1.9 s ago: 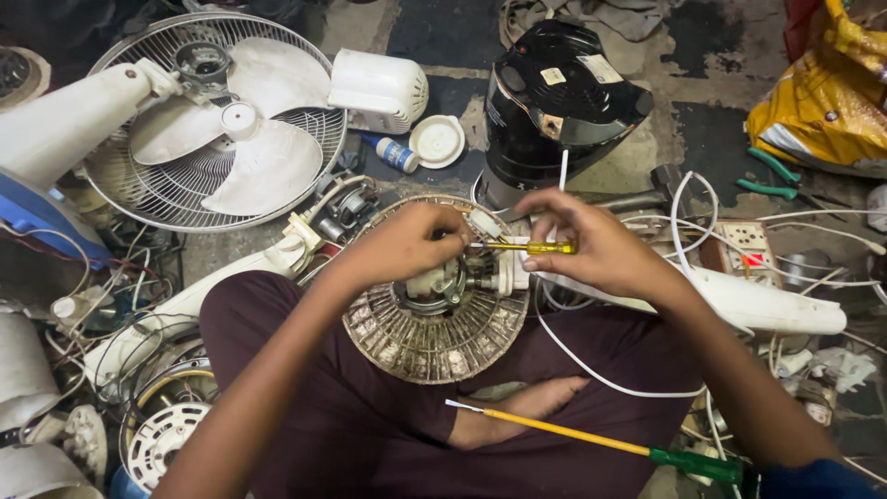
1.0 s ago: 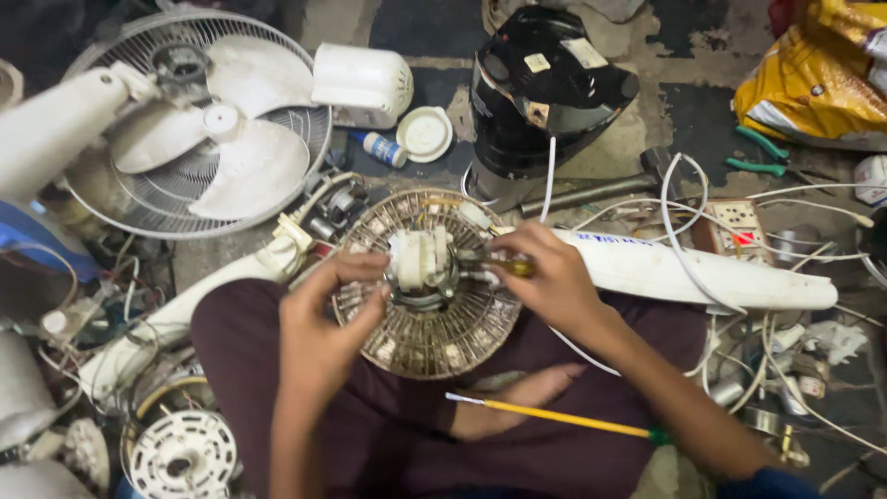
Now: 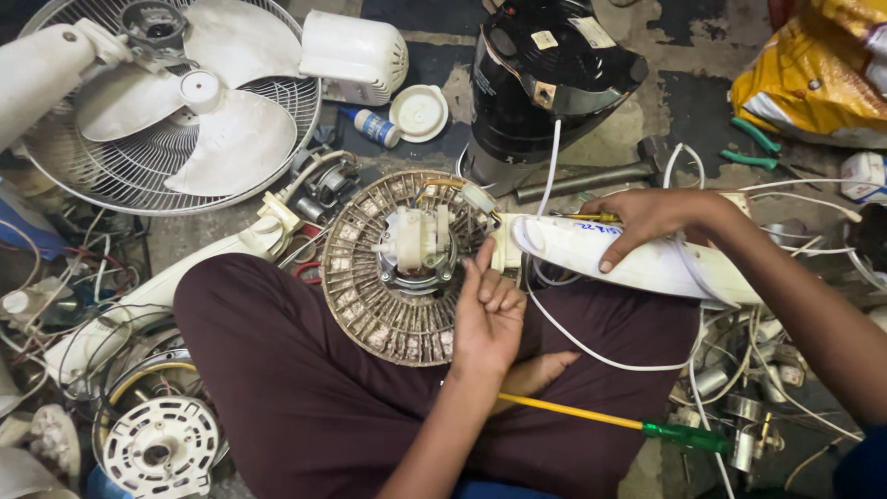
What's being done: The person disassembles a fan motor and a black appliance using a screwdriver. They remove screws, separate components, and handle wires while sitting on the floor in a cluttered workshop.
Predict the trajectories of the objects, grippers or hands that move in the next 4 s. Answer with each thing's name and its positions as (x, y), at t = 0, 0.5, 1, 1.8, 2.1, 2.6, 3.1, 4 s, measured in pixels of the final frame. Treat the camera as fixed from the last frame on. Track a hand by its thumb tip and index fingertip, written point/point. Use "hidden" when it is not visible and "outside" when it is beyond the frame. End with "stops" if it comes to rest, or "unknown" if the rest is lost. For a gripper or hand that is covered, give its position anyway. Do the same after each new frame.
fan motor with white stand arm: (571, 245) (577, 250) (584, 255) (586, 248) (587, 248) (585, 250) (592, 267) (596, 278)
small yellow screwdriver: (589, 216) (601, 212) (599, 226) (603, 214) (593, 222) (592, 223) (594, 241) (593, 274)
left hand: (463, 260)/(492, 241) (337, 228)/(353, 226) (475, 191)/(476, 197) (492, 207)/(472, 221) (502, 231)/(479, 233) (485, 250)/(475, 235) (481, 246)/(475, 239) (479, 231)/(473, 227)
right hand: (607, 272)/(584, 216) (600, 258)/(582, 217) (609, 278)/(582, 236) (605, 271)/(585, 218) (613, 285)/(585, 218) (610, 285)/(586, 219) (604, 307)/(605, 239) (595, 313)/(616, 250)

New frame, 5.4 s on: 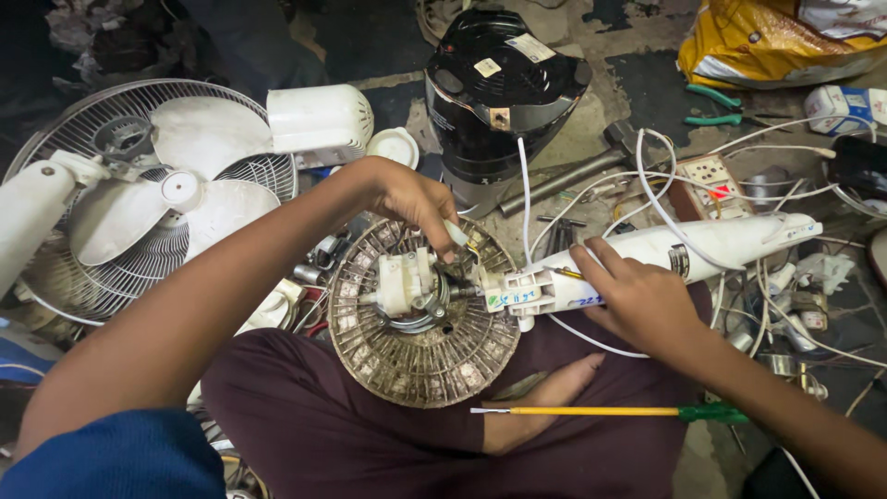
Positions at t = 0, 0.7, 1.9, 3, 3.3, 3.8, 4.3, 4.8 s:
fan motor with white stand arm: (571, 280) (567, 274) (566, 304) (557, 399) (549, 399) (532, 406) (532, 413) (536, 399)
small yellow screwdriver: (568, 273) (576, 265) (460, 254) (482, 310) (488, 302) (440, 388) (473, 329) (467, 302)
left hand: (446, 262)/(445, 260) (442, 257)/(432, 241) (422, 292)/(380, 283) (416, 316)/(382, 279) (411, 315)/(369, 278) (356, 398)/(384, 351) (415, 362)/(355, 316) (425, 317)/(358, 274)
right hand: (590, 311)/(576, 246) (545, 293)/(545, 246) (439, 290)/(447, 275) (440, 318)/(433, 303) (440, 307)/(435, 295) (410, 389)/(406, 363) (435, 339)/(429, 327) (436, 318)/(429, 306)

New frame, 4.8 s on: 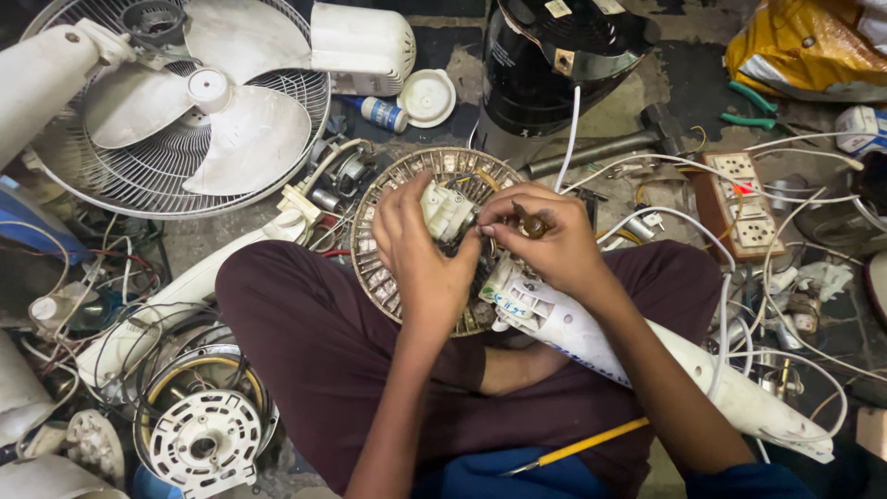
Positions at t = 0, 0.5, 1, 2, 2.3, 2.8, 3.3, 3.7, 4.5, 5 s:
fan motor with white stand arm: (575, 326) (572, 327) (578, 328) (600, 316) (598, 320) (600, 318) (598, 317) (596, 317) (598, 314) (592, 319)
small yellow screwdriver: (528, 222) (526, 215) (533, 193) (549, 256) (560, 248) (552, 248) (555, 248) (553, 251) (537, 248) (545, 252)
left hand: (478, 233)/(425, 174) (476, 234)/(427, 174) (482, 235)/(477, 208) (484, 232)/(496, 209) (489, 231)/(496, 211) (489, 229)/(494, 210) stops
right hand: (492, 233)/(489, 219) (486, 225)/(492, 209) (493, 227)/(518, 197) (548, 272)/(548, 244) (561, 266)/(564, 245) (556, 263)/(555, 242) (555, 262)/(553, 249) (555, 267)/(548, 252) (546, 267)/(549, 245) (535, 264)/(549, 249)

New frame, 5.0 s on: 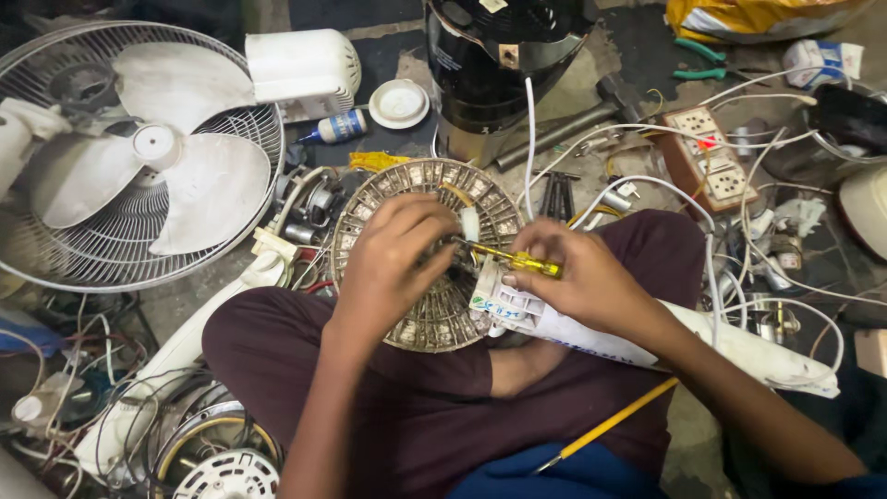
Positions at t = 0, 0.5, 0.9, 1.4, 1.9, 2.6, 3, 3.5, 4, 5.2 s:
fan motor with white stand arm: (575, 319) (561, 328) (560, 327) (556, 321) (556, 326) (559, 323) (553, 329) (548, 324) (550, 329) (555, 337)
left hand: (454, 251)/(452, 228) (447, 251)/(418, 213) (448, 251)/(422, 222) (448, 248)/(422, 225) (449, 250)/(424, 227) (451, 248)/(428, 226) (450, 251)/(427, 228) (448, 249)/(426, 224) (452, 249)/(430, 225) (455, 254)/(435, 228)
right hand: (511, 273)/(521, 255) (506, 278)/(520, 257) (506, 270)/(517, 258) (511, 267)/(532, 251) (514, 270)/(524, 251) (518, 266)/(529, 249) (514, 273)/(513, 272) (504, 273)/(517, 267) (508, 261)/(515, 255) (517, 268)/(518, 267)

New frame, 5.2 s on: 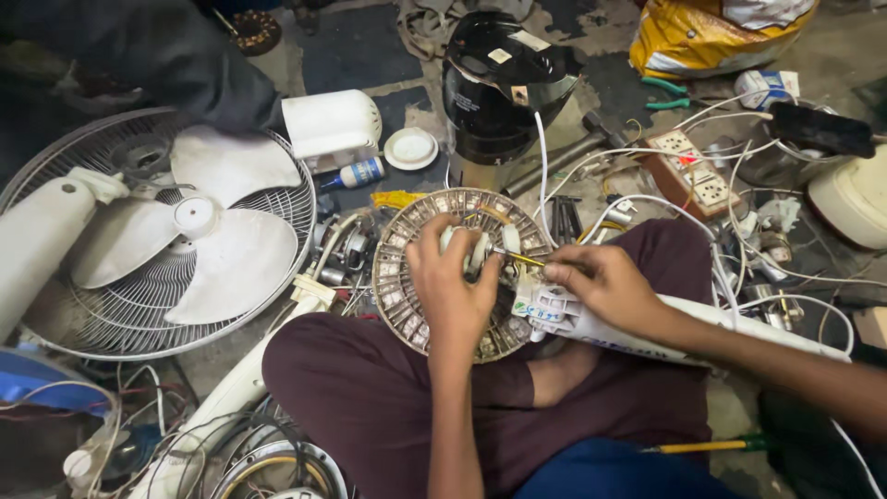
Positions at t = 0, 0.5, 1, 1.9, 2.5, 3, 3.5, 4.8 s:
fan motor with white stand arm: (596, 319) (593, 324) (586, 349) (592, 372) (611, 328) (594, 336) (592, 327) (596, 283)
small yellow screwdriver: (534, 262) (546, 283) (574, 332) (589, 367) (638, 295) (632, 301) stops
left hand: (498, 258)/(479, 237) (502, 284)/(474, 255) (413, 353)/(406, 327) (476, 361)/(443, 307) (493, 235)/(472, 192) (471, 265)/(454, 253) (465, 293)/(445, 244) (481, 243)/(467, 221)
right hand: (550, 268)/(549, 269) (577, 284)/(568, 298) (605, 393)/(578, 327) (608, 408)/(592, 345) (633, 295)/(631, 287) (683, 409)/(687, 357) (696, 312)/(686, 278) (344, 265)/(338, 247)

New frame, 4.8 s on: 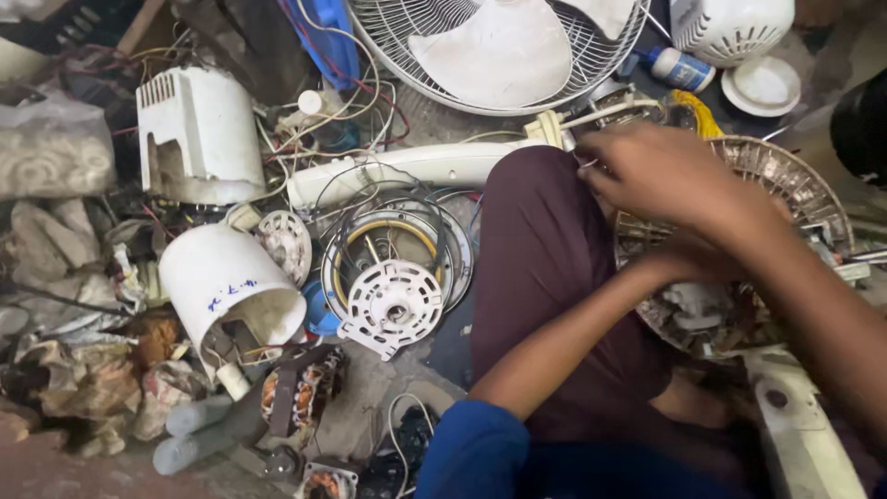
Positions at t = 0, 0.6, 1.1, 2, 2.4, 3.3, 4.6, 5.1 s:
fan motor with white stand arm: (790, 402) (793, 467) (806, 479) (808, 487) (806, 491) outside outside outside
white appliance power cord: (819, 336) (819, 336) (819, 336) (819, 336) (819, 336) (819, 336) (819, 336) (863, 324)
left hand: (702, 263)/(701, 230) (739, 333)/(752, 268) (734, 348)/(749, 279) (737, 362)/(755, 292) (720, 355)/(740, 288) outside outside (854, 307)/(813, 288)
right hand: (594, 180)/(597, 156) outside outside/(885, 304) outside outside outside outside/(853, 497) unknown

